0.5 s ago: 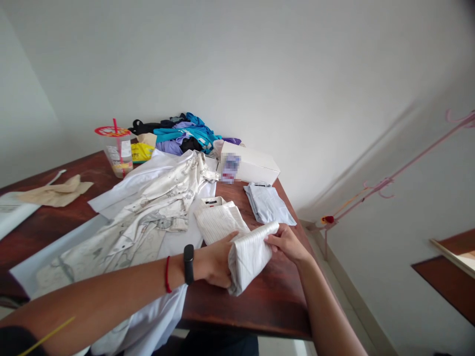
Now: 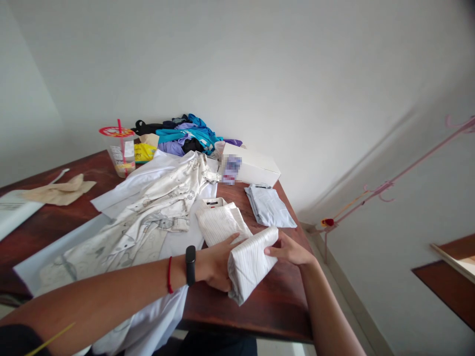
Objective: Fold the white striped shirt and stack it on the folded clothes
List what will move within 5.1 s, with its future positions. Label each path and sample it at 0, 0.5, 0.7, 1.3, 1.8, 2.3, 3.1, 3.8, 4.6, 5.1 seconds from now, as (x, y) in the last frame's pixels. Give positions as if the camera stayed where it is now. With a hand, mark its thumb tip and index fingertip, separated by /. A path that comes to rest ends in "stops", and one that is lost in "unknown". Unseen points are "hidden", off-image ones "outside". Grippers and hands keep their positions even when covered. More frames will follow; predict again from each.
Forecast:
white striped shirt: (240, 249) (252, 264) (249, 254) (245, 252) (248, 252) (247, 253) (249, 248) (253, 249) (259, 253) (259, 256)
right hand: (265, 253)/(260, 247) (278, 249)/(274, 246) (270, 231)/(269, 235) (257, 225)/(261, 230) (253, 225)/(256, 230) (252, 224)/(253, 228) (260, 233)/(259, 232) (264, 231)/(260, 226) (268, 225)/(261, 226) (264, 227)/(259, 229)

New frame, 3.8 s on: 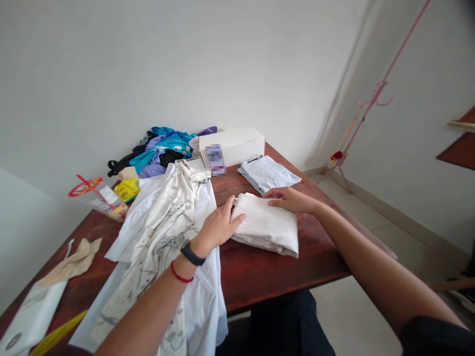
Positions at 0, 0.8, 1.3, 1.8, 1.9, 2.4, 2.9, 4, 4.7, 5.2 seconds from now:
left hand: (244, 215)/(235, 196) (247, 213)/(239, 199) (242, 212)/(235, 189) (264, 235)/(261, 208) (264, 238)/(258, 207) (261, 246)/(255, 206) (260, 252)/(253, 205) unknown
right hand: (268, 203)/(264, 199) (268, 196)/(265, 200) (268, 198)/(265, 203) (268, 199)/(264, 202) (268, 199)/(264, 200) (258, 221)/(254, 204) (257, 224)/(254, 205) (258, 233)/(248, 214) (255, 234)/(245, 219) (273, 219)/(268, 207)

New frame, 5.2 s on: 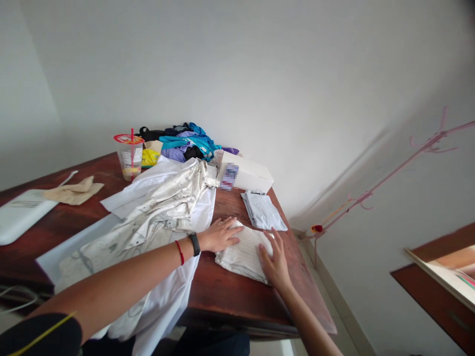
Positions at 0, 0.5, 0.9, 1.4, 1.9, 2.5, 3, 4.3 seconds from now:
white striped shirt: (244, 252) (250, 252) (245, 246) (261, 207) (280, 176) (266, 205) (266, 206) (270, 199)
left hand: (239, 240)/(243, 228) (238, 240)/(247, 233) (236, 232)/(239, 219) (218, 197)/(223, 203) (217, 195)/(224, 203) (220, 196)/(227, 206) stops
right hand: (258, 246)/(257, 235) (276, 251)/(268, 250) (262, 249)/(260, 247) (277, 212)/(275, 206) (286, 184)/(284, 179) (272, 213)/(277, 206) (277, 214)/(275, 212) (279, 203)/(280, 200)

